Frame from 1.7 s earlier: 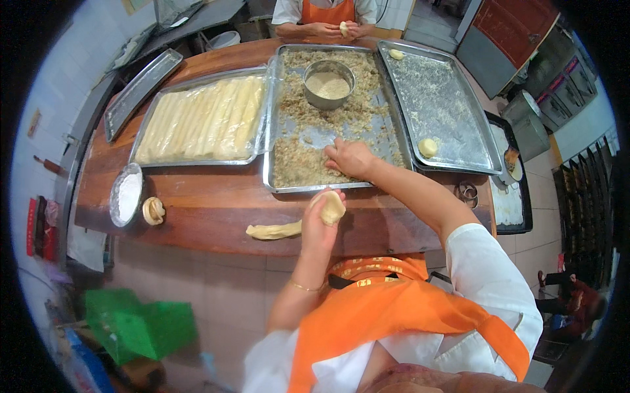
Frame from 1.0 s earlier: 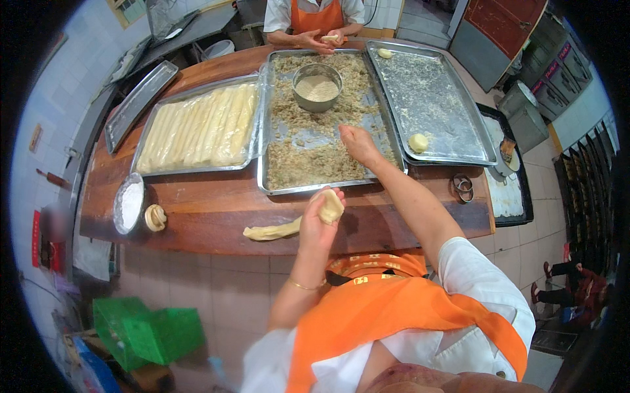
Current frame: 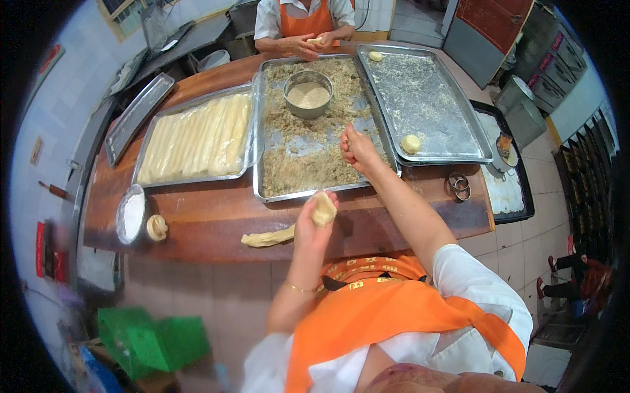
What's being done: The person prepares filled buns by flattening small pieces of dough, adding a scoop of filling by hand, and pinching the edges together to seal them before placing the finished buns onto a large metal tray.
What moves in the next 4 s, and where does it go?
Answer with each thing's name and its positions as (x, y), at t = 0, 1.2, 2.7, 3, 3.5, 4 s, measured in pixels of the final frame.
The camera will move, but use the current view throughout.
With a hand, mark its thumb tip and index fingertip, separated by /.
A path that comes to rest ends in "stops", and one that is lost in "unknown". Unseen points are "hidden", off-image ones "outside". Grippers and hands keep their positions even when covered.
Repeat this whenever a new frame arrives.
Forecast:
pale dough bun: (323, 209) (327, 168) (336, 175) stops
clump of filling: (348, 143) (331, 164) (339, 177) (341, 182) hidden hidden
left hand: (314, 198)/(319, 190) (318, 155)/(325, 149) (319, 151)/(329, 159) (322, 154)/(334, 161) (322, 154)/(334, 151) (319, 158)/(330, 156)
right hand: (348, 124)/(343, 140) (333, 168)/(330, 156) (342, 154)/(334, 140) (336, 171)/(328, 154) (340, 164)/(338, 137) (336, 174)/(326, 146)

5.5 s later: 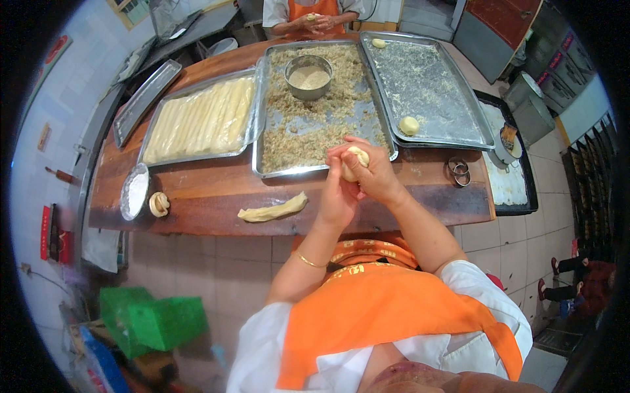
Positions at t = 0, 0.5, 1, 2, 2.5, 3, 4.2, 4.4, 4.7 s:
pale dough bun: (353, 163) (360, 163) (360, 167) (354, 174) (359, 173) (357, 172) (341, 176) (338, 180) (338, 181)
small dough scrap: hidden hidden hidden hidden hidden hidden (365, 161) (360, 166) (357, 174)
left hand: (334, 157)/(355, 153) (336, 153)/(360, 148) (334, 161)/(363, 158) (334, 169)/(353, 168) (353, 168)/(359, 159) (340, 165)/(353, 159) (326, 171)/(343, 166) stops
right hand: (340, 163)/(333, 157) (345, 156)/(332, 156) (362, 143)/(337, 151) (360, 148)/(327, 151) (363, 143)/(331, 160) (365, 140)/(331, 153) (356, 170)/(360, 166) (354, 175)/(355, 168) (353, 181)/(352, 174)

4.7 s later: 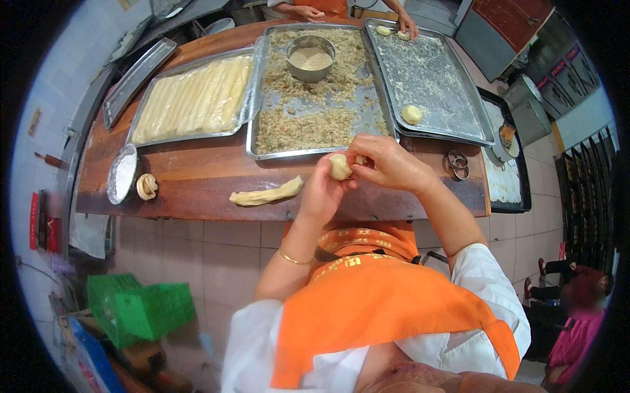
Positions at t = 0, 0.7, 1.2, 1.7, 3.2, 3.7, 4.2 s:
pale dough bun: (340, 166) (340, 172) (340, 167) (341, 174) (334, 197) stops
small dough scrap: (360, 159) hidden hidden hidden (385, 188) stops
left hand: (325, 151)/(342, 154) (325, 154)/(344, 158) (326, 155)/(340, 151) (322, 158)/(344, 155) (319, 169)/(324, 167) (328, 166)/(328, 163) (329, 169)/(320, 160)
right hand: (356, 167)/(355, 160) (354, 173)/(359, 168) (353, 172)/(355, 165) (349, 175)/(353, 169) (342, 199)/(345, 194) (339, 198)/(342, 193) (364, 178)/(359, 175)

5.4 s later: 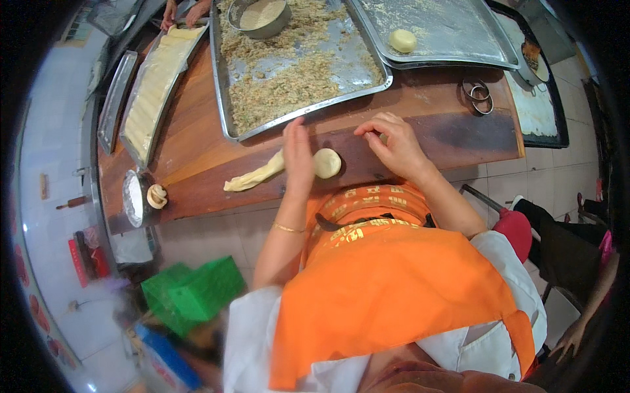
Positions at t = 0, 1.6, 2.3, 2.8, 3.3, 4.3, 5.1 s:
pale dough bun: (327, 163) (428, 31) (436, 42) stops
strip of dough: (256, 175) (256, 175) (256, 171) (254, 176) (239, 183) (249, 181) (249, 181)
left hand: (302, 128)/(303, 120) (301, 145)/(312, 137) (283, 169)/(271, 152) (269, 175)/(263, 166) (272, 172)/(270, 165) (314, 157)/(308, 149) (325, 133)/(327, 117)
right hand: (369, 134)/(364, 132) (427, 41)/(425, 21) (401, 60)/(402, 55) (282, 170)/(275, 154) (277, 175)/(279, 166) (368, 149)/(364, 136) (331, 128)/(326, 123)

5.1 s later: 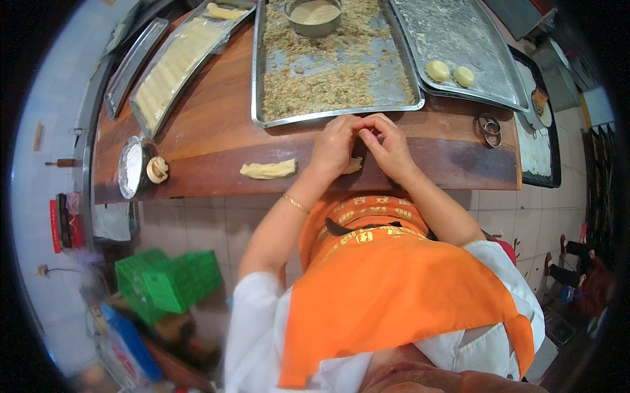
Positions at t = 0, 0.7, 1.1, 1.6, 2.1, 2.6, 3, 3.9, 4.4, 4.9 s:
pale dough wrapper: (352, 165) (353, 164) (353, 163) (337, 145) (329, 136) (335, 141) (333, 147) (335, 143) (334, 115) (340, 91)
clump of filling: hidden hidden hidden hidden (341, 76) (352, 62) (350, 66) (367, 53) (357, 60) (344, 88)
left hand: (352, 137)/(357, 123) (370, 143)/(369, 123) (346, 159)/(344, 144) (328, 139)/(339, 125) (327, 128)/(333, 116) (333, 136)/(338, 122) (332, 140)/(337, 127) (332, 137)/(338, 125) (326, 103)/(337, 97) (322, 78)/(333, 73)
right hand: (363, 133)/(359, 128) (390, 140)/(386, 135) (368, 97)/(367, 78) (331, 98)/(319, 73) (336, 77)/(342, 70) (343, 57)/(345, 69) (335, 68)/(351, 71) (374, 36)/(356, 47) (356, 48)/(351, 58) (341, 91)/(335, 71)

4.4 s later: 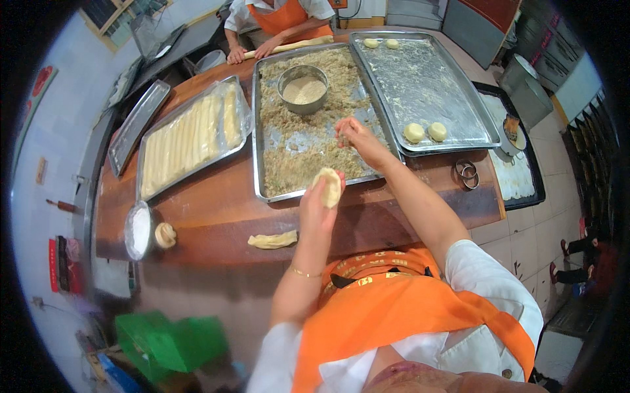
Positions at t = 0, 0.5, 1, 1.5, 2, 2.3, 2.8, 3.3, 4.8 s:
pale dough wrapper: (328, 187) (332, 166) (322, 165) (321, 174) (333, 179) (334, 186) (338, 190) (346, 197) (361, 201)
clump of filling: (344, 135) (335, 163) hidden hidden hidden hidden hidden hidden hidden
left hand: (321, 177)/(330, 170) (315, 155)/(324, 148) (314, 161)/(319, 154) (304, 156)/(321, 151) (313, 156)/(328, 158) (316, 169)/(327, 169) (323, 176)/(332, 171) (324, 183)/(342, 168) (336, 193)/(363, 181)
right hand: (342, 125)/(339, 134) (333, 166)/(326, 149) (329, 174)/(326, 165) (328, 178)/(322, 170) (334, 176)/(326, 156) (333, 193)/(318, 161) (336, 208)/(315, 174) (331, 215)/(317, 177) (356, 193)/(329, 195)

